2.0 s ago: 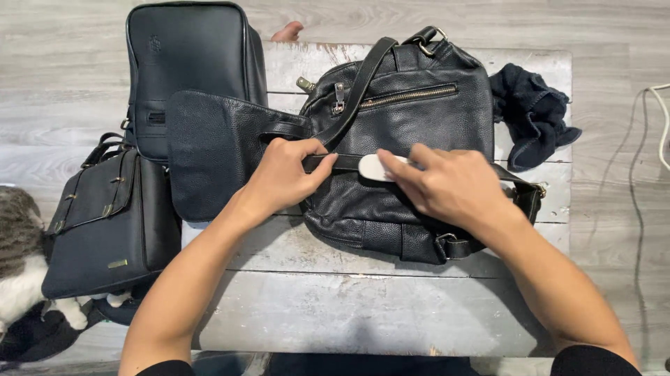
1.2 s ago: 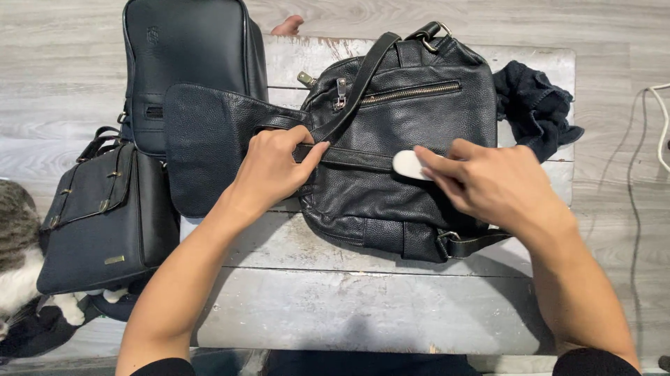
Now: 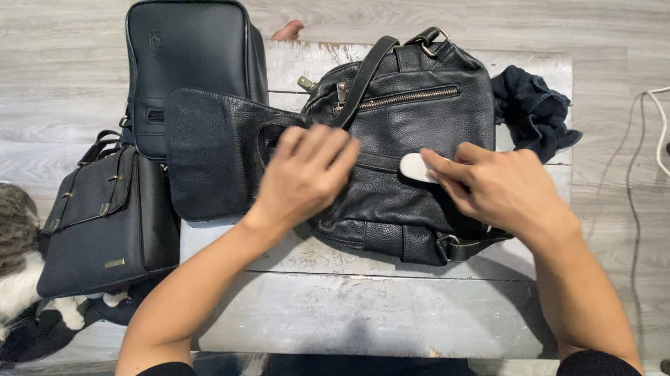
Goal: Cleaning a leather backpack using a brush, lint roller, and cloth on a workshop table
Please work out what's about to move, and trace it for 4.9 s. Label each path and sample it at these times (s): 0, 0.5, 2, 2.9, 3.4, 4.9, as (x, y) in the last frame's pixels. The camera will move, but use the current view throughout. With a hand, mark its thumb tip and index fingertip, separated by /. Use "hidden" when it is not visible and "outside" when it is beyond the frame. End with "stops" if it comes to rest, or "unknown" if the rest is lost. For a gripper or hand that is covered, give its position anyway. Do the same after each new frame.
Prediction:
white brush with grey grip: (440, 171) (445, 169) (442, 167) (417, 173) (433, 157) (440, 155)
left hand: (349, 154)/(353, 142) (356, 158)/(351, 145) (351, 167)/(336, 163) (356, 165)/(352, 150) (351, 169)/(339, 160) (340, 169)/(360, 166)
right hand: (435, 179)/(421, 152) (441, 174)/(429, 160) (447, 177)/(426, 148) (412, 176)/(402, 163) (431, 159)/(421, 138) (417, 184)/(438, 137)

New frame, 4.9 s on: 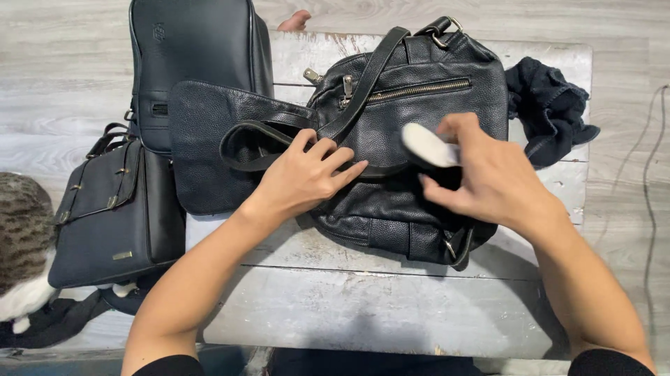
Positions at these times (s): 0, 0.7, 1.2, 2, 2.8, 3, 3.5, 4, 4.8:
white brush with grey grip: (448, 153) (428, 152) (440, 139) (402, 131) (407, 137) (427, 133) (428, 136) (428, 137) (414, 134)
left hand: (345, 165)/(365, 163) (350, 147)/(360, 142) (343, 151)/(351, 151) (342, 150)/(348, 152) (345, 150)/(347, 149) stops
right hand: (423, 182)/(447, 133) (434, 157)/(433, 142) (446, 152)/(425, 101) (434, 137)/(386, 125) (436, 150)/(391, 131) (465, 148)/(413, 127) (466, 153)/(414, 133) (461, 152)/(414, 130) (447, 152)/(398, 128)

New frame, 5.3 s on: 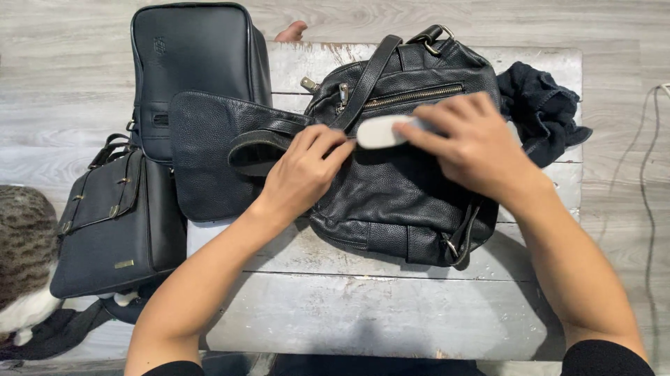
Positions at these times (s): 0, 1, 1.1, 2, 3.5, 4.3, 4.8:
white brush with grey grip: (410, 129) (424, 166) (412, 178) (414, 159) (408, 162) (411, 164) (430, 162)
left hand: (341, 151)/(350, 142) (337, 164)/(347, 125) (357, 166)/(366, 141) (376, 175)/(362, 145) (372, 176)/(365, 143) (370, 177)/(369, 157) (378, 177)/(381, 159)
right hand: (439, 138)/(398, 125) (425, 179)/(431, 162) (430, 186)/(431, 168) (420, 173)/(402, 143) (406, 171)/(390, 146) (412, 172)/(404, 151) (455, 161)/(414, 161)

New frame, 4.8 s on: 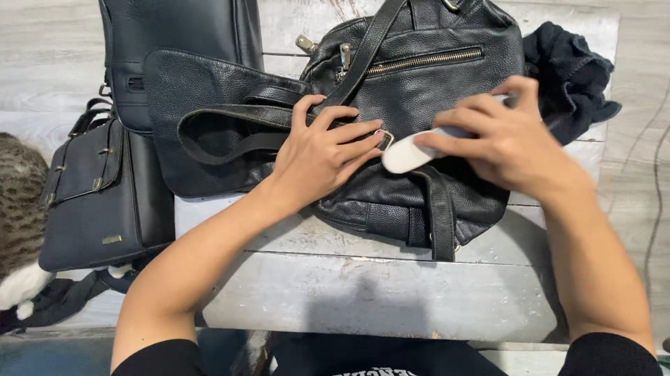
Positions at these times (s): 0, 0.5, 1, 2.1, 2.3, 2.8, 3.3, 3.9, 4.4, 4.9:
white brush with grey grip: (440, 138) (441, 123) (433, 175) (428, 122) (422, 115) (429, 131) (493, 203) (460, 163) (432, 125) (473, 168)
left hand: (380, 153)/(384, 134) (383, 154)/(374, 125) (359, 133)/(379, 120) (360, 124)/(373, 115) (354, 130)/(366, 122) (358, 124)/(372, 117) (359, 121)/(373, 115) (368, 133)/(388, 119) stops
right hand: (467, 137)/(421, 136) (447, 121)/(421, 116) (409, 199)/(416, 156) (443, 118)/(407, 114) (435, 109)/(403, 106) (452, 133)/(405, 127) (530, 194)/(465, 204) (488, 169)/(436, 160) (444, 122)/(413, 123) (518, 170)/(453, 162)

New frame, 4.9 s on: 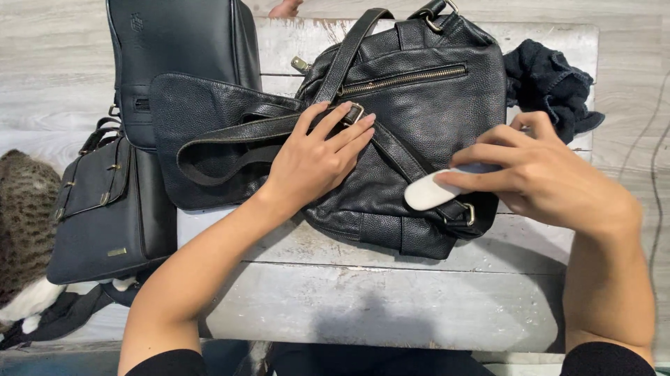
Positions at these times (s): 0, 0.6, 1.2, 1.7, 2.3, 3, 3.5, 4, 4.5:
white brush with grey grip: (459, 179) (447, 161) (448, 165) (460, 164) (477, 190) (398, 118) (460, 188) (427, 155) (416, 149)
left hand: (360, 149)/(373, 132) (360, 149)/(375, 132) (342, 130)/(362, 109) (344, 132)/(361, 106) (344, 130)/(358, 104) (340, 131)/(354, 103) stops
right hand: (502, 180)/(439, 173) (474, 167)/(424, 159) (483, 172)/(426, 162) (487, 173)/(434, 161) (523, 186)/(457, 187) (413, 126)/(375, 122) (502, 186)/(443, 183) (465, 156)/(412, 153) (449, 151)/(400, 149)

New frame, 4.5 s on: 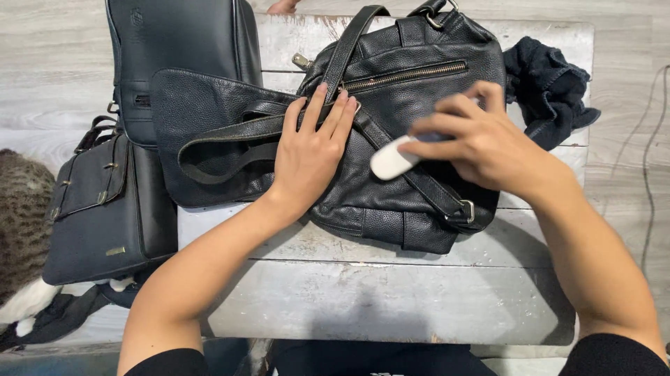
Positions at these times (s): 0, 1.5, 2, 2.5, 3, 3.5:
white brush with grey grip: (421, 143) (536, 184) (525, 217) stops
dark navy cloth: (549, 89) (549, 89) (534, 75) (387, 147) (413, 169) (420, 182)
left hand: (340, 126)/(352, 100) (352, 128)/(354, 103) (357, 134)/(352, 99) (341, 133)/(355, 107) stops
right hand: (449, 146)/(401, 145) (510, 182)/(547, 152) (519, 95)/(532, 53) (403, 159)/(375, 140) (425, 175)/(405, 160) (430, 197)/(418, 172)

